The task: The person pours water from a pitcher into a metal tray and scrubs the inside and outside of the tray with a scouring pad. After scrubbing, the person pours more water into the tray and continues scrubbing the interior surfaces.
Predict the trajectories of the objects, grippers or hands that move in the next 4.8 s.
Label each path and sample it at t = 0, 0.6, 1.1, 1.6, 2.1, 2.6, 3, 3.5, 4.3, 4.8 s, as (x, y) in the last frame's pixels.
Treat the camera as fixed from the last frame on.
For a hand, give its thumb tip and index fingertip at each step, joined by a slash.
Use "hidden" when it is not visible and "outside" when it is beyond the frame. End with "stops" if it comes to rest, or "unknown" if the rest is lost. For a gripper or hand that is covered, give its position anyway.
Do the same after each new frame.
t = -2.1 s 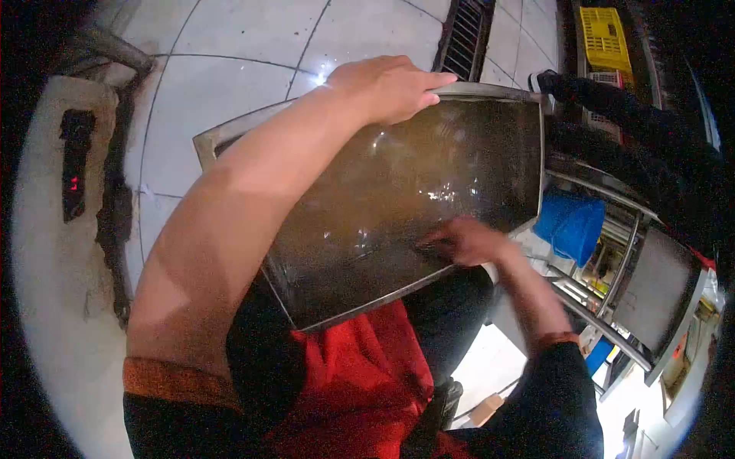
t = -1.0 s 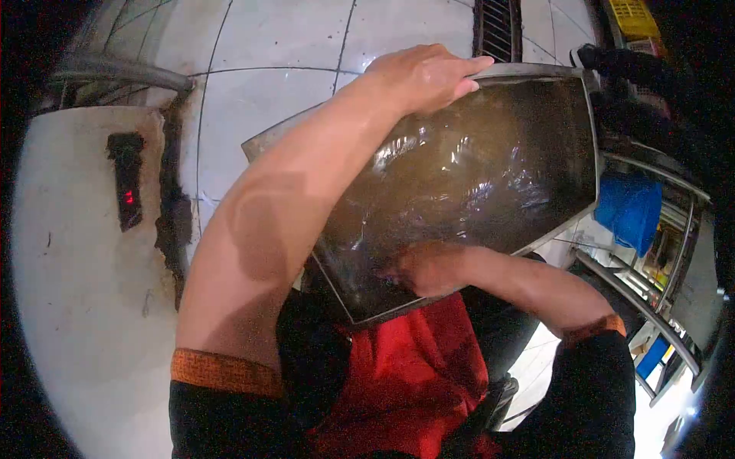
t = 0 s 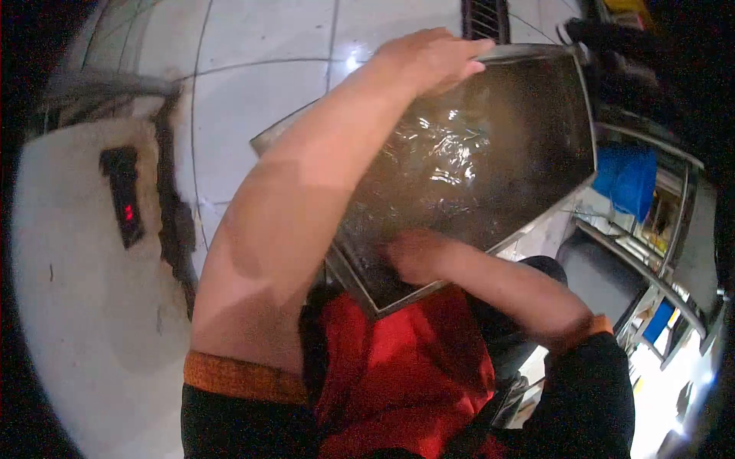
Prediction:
rectangular metal tray: (446, 161) (473, 165) (486, 170) (478, 167) (474, 162) (473, 163) (477, 164) (477, 164) (473, 168) (472, 170)
steel wool scouring pad: (387, 252) (365, 253) (380, 269) (310, 193) (307, 178) (305, 165) (313, 160) (303, 152) (330, 231) (317, 209)
left hand: (481, 66)/(488, 44) (492, 70)/(495, 44) (482, 70)/(487, 51) (292, 119)/(298, 109) (245, 126)/(272, 106) (246, 126)/(264, 100) (233, 133)/(255, 93) (232, 135)/(248, 91) (249, 126)/(263, 104) (282, 113)/(270, 98)
right hand: (404, 266)/(393, 260) (380, 275)/(371, 259) (383, 279)/(375, 257) (309, 181)/(308, 180) (309, 171)/(311, 171) (302, 157)/(304, 156) (301, 165)/(304, 159) (298, 153)/(305, 152) (331, 222)/(331, 219) (321, 207)/(327, 199)

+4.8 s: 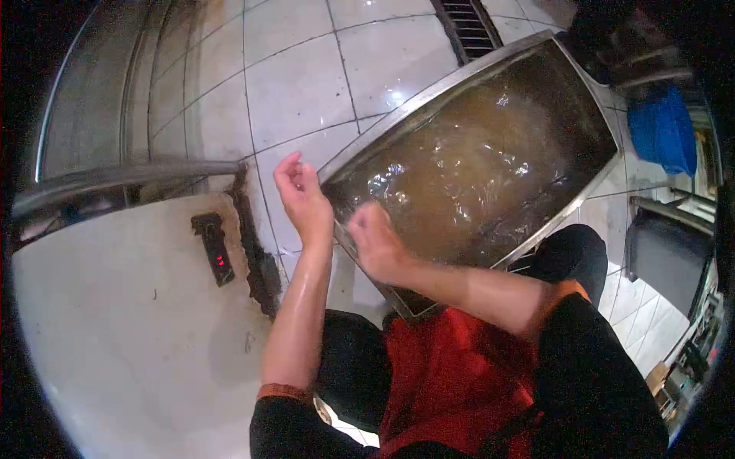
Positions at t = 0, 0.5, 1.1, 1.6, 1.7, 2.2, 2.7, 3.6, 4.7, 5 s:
rectangular metal tray: (471, 170) (461, 179) (465, 182) (459, 183) (457, 184) (464, 180) (467, 189) (483, 179) (501, 165) (506, 158)
steel wool scouring pad: (351, 228) (363, 251) (396, 261) (358, 214) (381, 246) (390, 246) (415, 316) (416, 315) (421, 136) (386, 155)
left hand: (309, 165)/(300, 157) (306, 175)/(307, 169) (306, 177)/(306, 172) (304, 176)/(305, 169) (307, 174)/(307, 167) (308, 175)/(308, 169) (306, 177)/(305, 170) (308, 178)/(306, 170) (384, 132)/(379, 132) (385, 128)/(381, 131)
right hand: (354, 227)/(358, 221) (362, 238)/(369, 237) (388, 255)/(393, 247) (359, 212)/(362, 211) (380, 242)/(381, 235) (391, 239)/(393, 240) (405, 293)/(412, 290) (409, 296)/(406, 292) (439, 116)/(440, 115) (392, 142)/(403, 136)

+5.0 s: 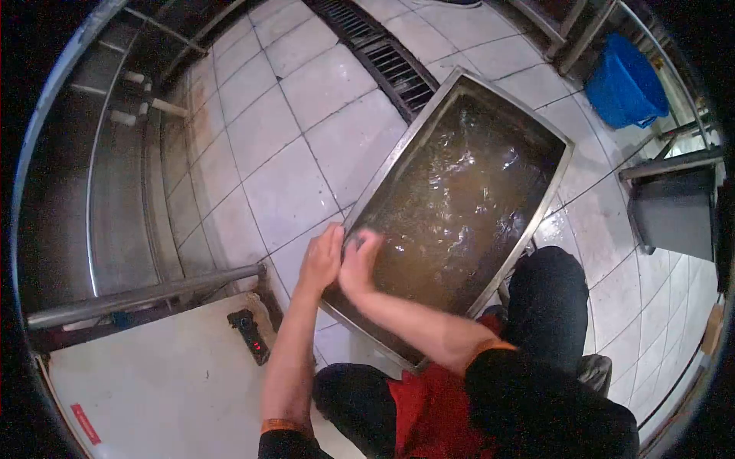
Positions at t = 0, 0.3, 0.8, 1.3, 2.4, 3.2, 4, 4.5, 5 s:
rectangular metal tray: (448, 215) (444, 211) (444, 215) (445, 216) (443, 217) (433, 228) (452, 216) (443, 214) (438, 216)
steel wool scouring pad: (355, 243) (353, 245) (352, 250) (364, 236) (359, 226) (359, 233) (397, 216) (385, 206) (376, 247)
left hand: (340, 229)/(341, 229) (335, 224)/(337, 229) (340, 227)/(344, 230) (341, 224)/(343, 227) (342, 223)/(344, 223) (343, 225)/(344, 227) (353, 230)/(353, 235) (354, 256)/(349, 245) (353, 256)/(354, 243)
right hand: (356, 232)/(364, 224) (350, 242)/(358, 232) (357, 241)/(358, 237) (373, 223)/(375, 217) (361, 220)/(363, 217) (365, 221)/(368, 217) (402, 208)/(409, 206) (377, 215)/(386, 200) (379, 249)/(377, 231)

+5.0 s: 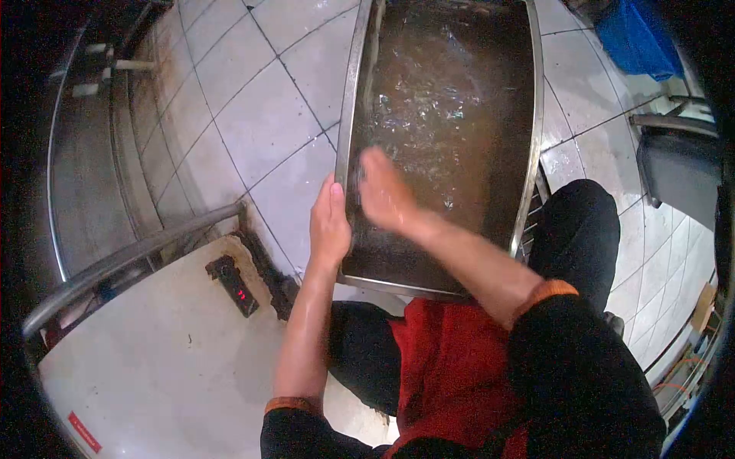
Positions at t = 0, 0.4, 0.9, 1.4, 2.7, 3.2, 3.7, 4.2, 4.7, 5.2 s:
rectangular metal tray: (439, 132) (441, 123) (437, 135) (437, 135) (437, 132) (440, 129) (442, 111) (438, 105) stops
steel wool scouring pad: (363, 172) (353, 248) (363, 235) (359, 240) (352, 237) (360, 135) (384, 87) (364, 117) (375, 72) (371, 62)
left hand: (335, 184)/(336, 169) (334, 184)/(337, 170) (329, 193)/(332, 186) (329, 192)/(341, 181) (328, 191)/(339, 181) (340, 133)/(338, 122) (344, 131)/(339, 117) (342, 127)/(338, 113) (346, 128)/(337, 114) (345, 131)/(334, 117)
right hand: (367, 174)/(364, 153) (364, 238)/(358, 224) (358, 215)/(354, 227) (357, 218)/(348, 228) (353, 212)/(362, 203) (366, 131)/(367, 123) (378, 82)/(379, 81) (363, 116)/(367, 110) (372, 71)/(376, 72) (370, 55)/(371, 54)

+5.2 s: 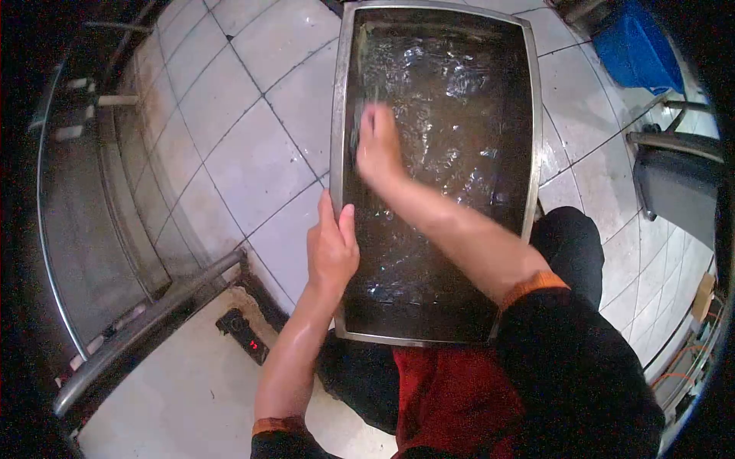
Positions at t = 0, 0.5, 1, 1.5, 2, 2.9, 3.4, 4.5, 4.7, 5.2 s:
rectangular metal tray: (435, 170) (435, 172) (433, 170) (435, 185) (434, 191) (435, 191) (438, 192) (437, 152) stops
steel wool scouring pad: (366, 118) (362, 91) (358, 95) (372, 189) (359, 239) (357, 221) (369, 206) (365, 84) (364, 50) (359, 47)
left hand: (345, 209)/(332, 190) (348, 212)/(332, 192) (341, 204)/(329, 185) (334, 204)/(325, 185) (329, 204)/(328, 186) (328, 204)/(322, 184) (349, 212)/(325, 197) (349, 143)/(322, 121) stops
right hand: (365, 111)/(365, 107) (362, 94)/(364, 93) (356, 87)/(359, 86) (364, 171)/(366, 164) (358, 239)/(360, 226) (358, 226)/(357, 218) (367, 197)/(373, 191) (365, 84)/(367, 73) (366, 49)/(367, 40) (360, 47)/(358, 38)

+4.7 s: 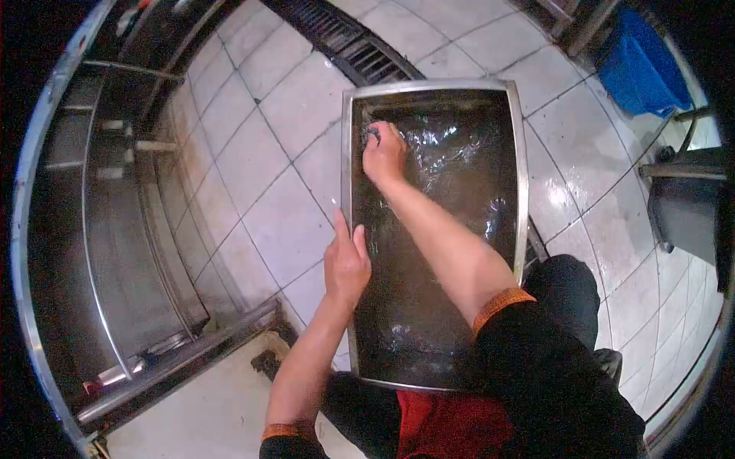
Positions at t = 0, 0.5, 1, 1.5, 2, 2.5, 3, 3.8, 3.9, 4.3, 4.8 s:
rectangular metal tray: (435, 233) (432, 233) (430, 233) (429, 233) (429, 232) (429, 232) (427, 236) (412, 243) (406, 242) (405, 240) (396, 243)
steel wool scouring pad: (371, 137) (366, 135) (369, 152) (366, 159) (356, 118) (379, 137) (361, 122) (368, 132) (360, 125) (375, 122) (363, 120)
right hand: (372, 135)/(373, 127) (367, 135)/(365, 126) (367, 145)/(365, 139) (368, 151)/(364, 142) (357, 124)/(356, 111) (375, 134)/(378, 125) (358, 124)/(360, 111) (360, 117)/(368, 113) (349, 110)/(355, 108) (361, 105)/(365, 98) (349, 110)/(353, 107)

